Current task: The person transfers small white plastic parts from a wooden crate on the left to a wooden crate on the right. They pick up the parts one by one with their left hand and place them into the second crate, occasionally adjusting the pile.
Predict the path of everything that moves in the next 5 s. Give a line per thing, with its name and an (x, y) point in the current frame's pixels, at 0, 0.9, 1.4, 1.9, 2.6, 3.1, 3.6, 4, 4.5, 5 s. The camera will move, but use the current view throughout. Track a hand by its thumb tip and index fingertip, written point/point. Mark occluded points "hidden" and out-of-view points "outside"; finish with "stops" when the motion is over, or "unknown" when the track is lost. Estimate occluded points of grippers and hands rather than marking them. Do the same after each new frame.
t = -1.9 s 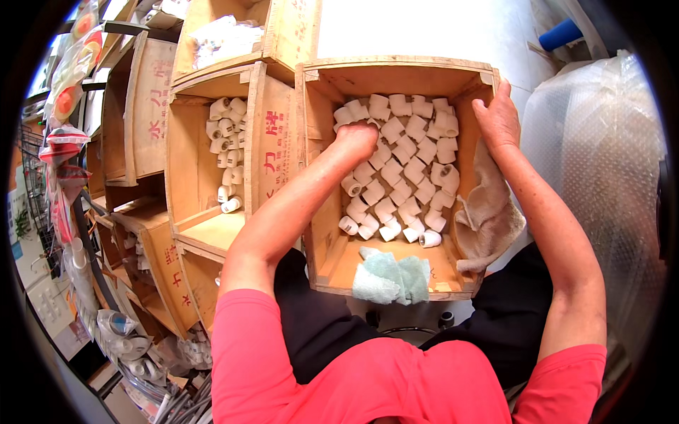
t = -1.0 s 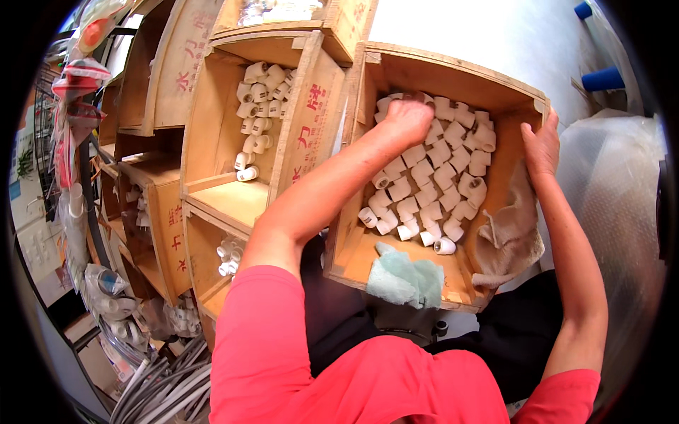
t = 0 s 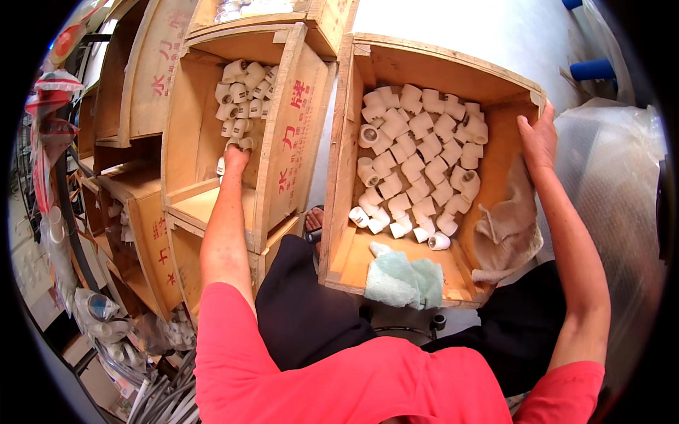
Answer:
white plastic elbow fitting: (245, 144) (233, 109) (222, 70) (398, 170) (386, 165) (378, 161) stops
left hand: (250, 148)/(239, 145) (247, 136)/(242, 143) (237, 82)/(216, 70) (380, 174)/(391, 159) (372, 166)/(378, 154) (252, 61)/(264, 68) (237, 176)/(231, 174) (238, 183)/(236, 175) (240, 175)/(238, 172) (241, 173)/(239, 173)

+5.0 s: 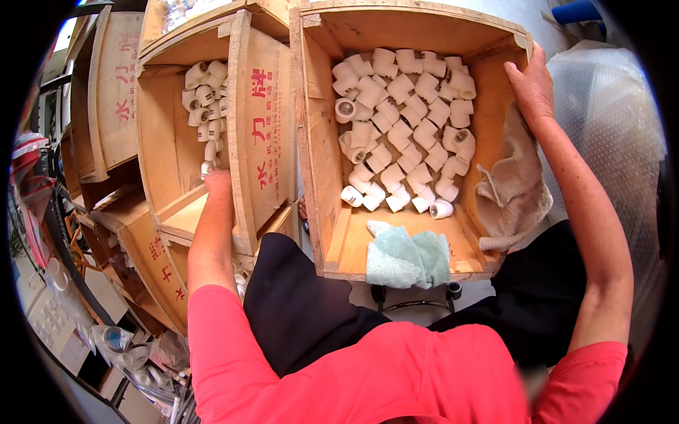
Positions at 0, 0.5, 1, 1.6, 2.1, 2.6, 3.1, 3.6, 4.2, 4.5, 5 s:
white plastic elbow fitting: hidden (220, 160) (278, 102) hidden hidden (347, 175) stops
white plastic elbow fitting: (207, 170) (207, 170) (207, 170) (207, 170) (207, 170) (207, 170) (201, 173) (210, 171) (220, 169) (214, 158) (198, 127)
left hand: (224, 177)/(222, 177) (225, 163)/(216, 161) (273, 134)/(265, 82) (352, 187)/(361, 172) (351, 180)/(355, 168) (192, 81)/(220, 86) (207, 177)/(201, 172) (221, 179)/(204, 171) (226, 174)/(212, 166) (240, 171)/(228, 163) (195, 123)/(188, 115)

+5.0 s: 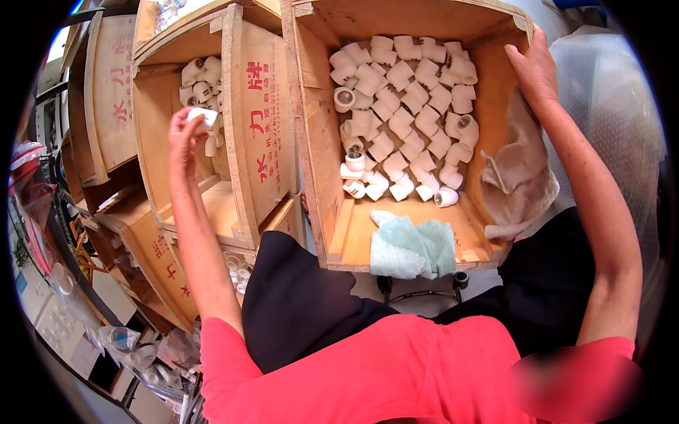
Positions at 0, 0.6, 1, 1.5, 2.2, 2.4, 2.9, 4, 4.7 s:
white plastic elbow fitting: (203, 119) (396, 180) (402, 182) (399, 186) (394, 191) stops
left hand: (199, 115)/(192, 107) (388, 184)/(398, 168) (384, 195)/(391, 185) (398, 192)/(404, 181) (201, 89)/(203, 81) (238, 94)/(235, 87) (240, 110)/(236, 105) (245, 130)/(237, 126) (156, 84)/(156, 62)

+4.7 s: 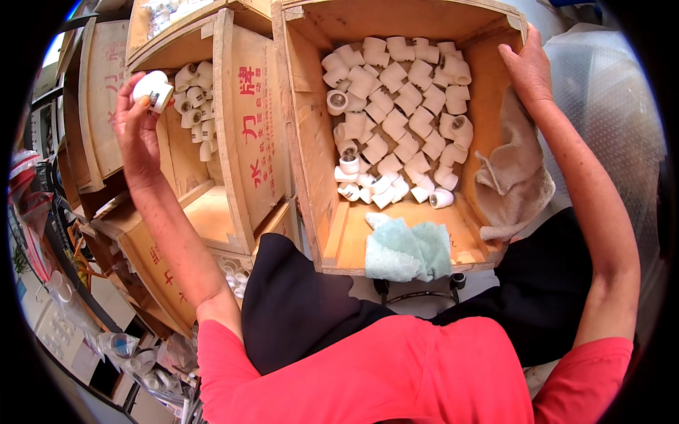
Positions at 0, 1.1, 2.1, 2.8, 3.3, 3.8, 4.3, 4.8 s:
white plastic elbow fitting: (153, 92) (378, 134) (378, 166) stops
left hand: (146, 96)/(146, 72) (388, 168)/(397, 150) (198, 96)/(177, 76) (207, 94)/(195, 72) (210, 101)/(205, 76) (231, 116)/(227, 101) (222, 88)/(221, 82) (223, 97)/(223, 92)

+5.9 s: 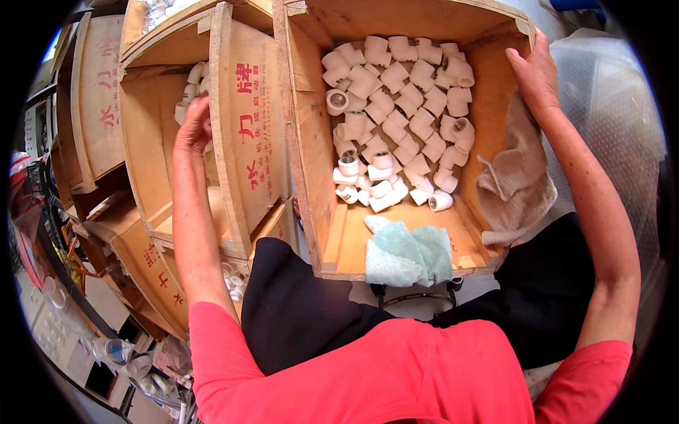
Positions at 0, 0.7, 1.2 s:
left hand: (204, 95)/(213, 91) (400, 143)/(413, 118) (392, 138)/(397, 130)

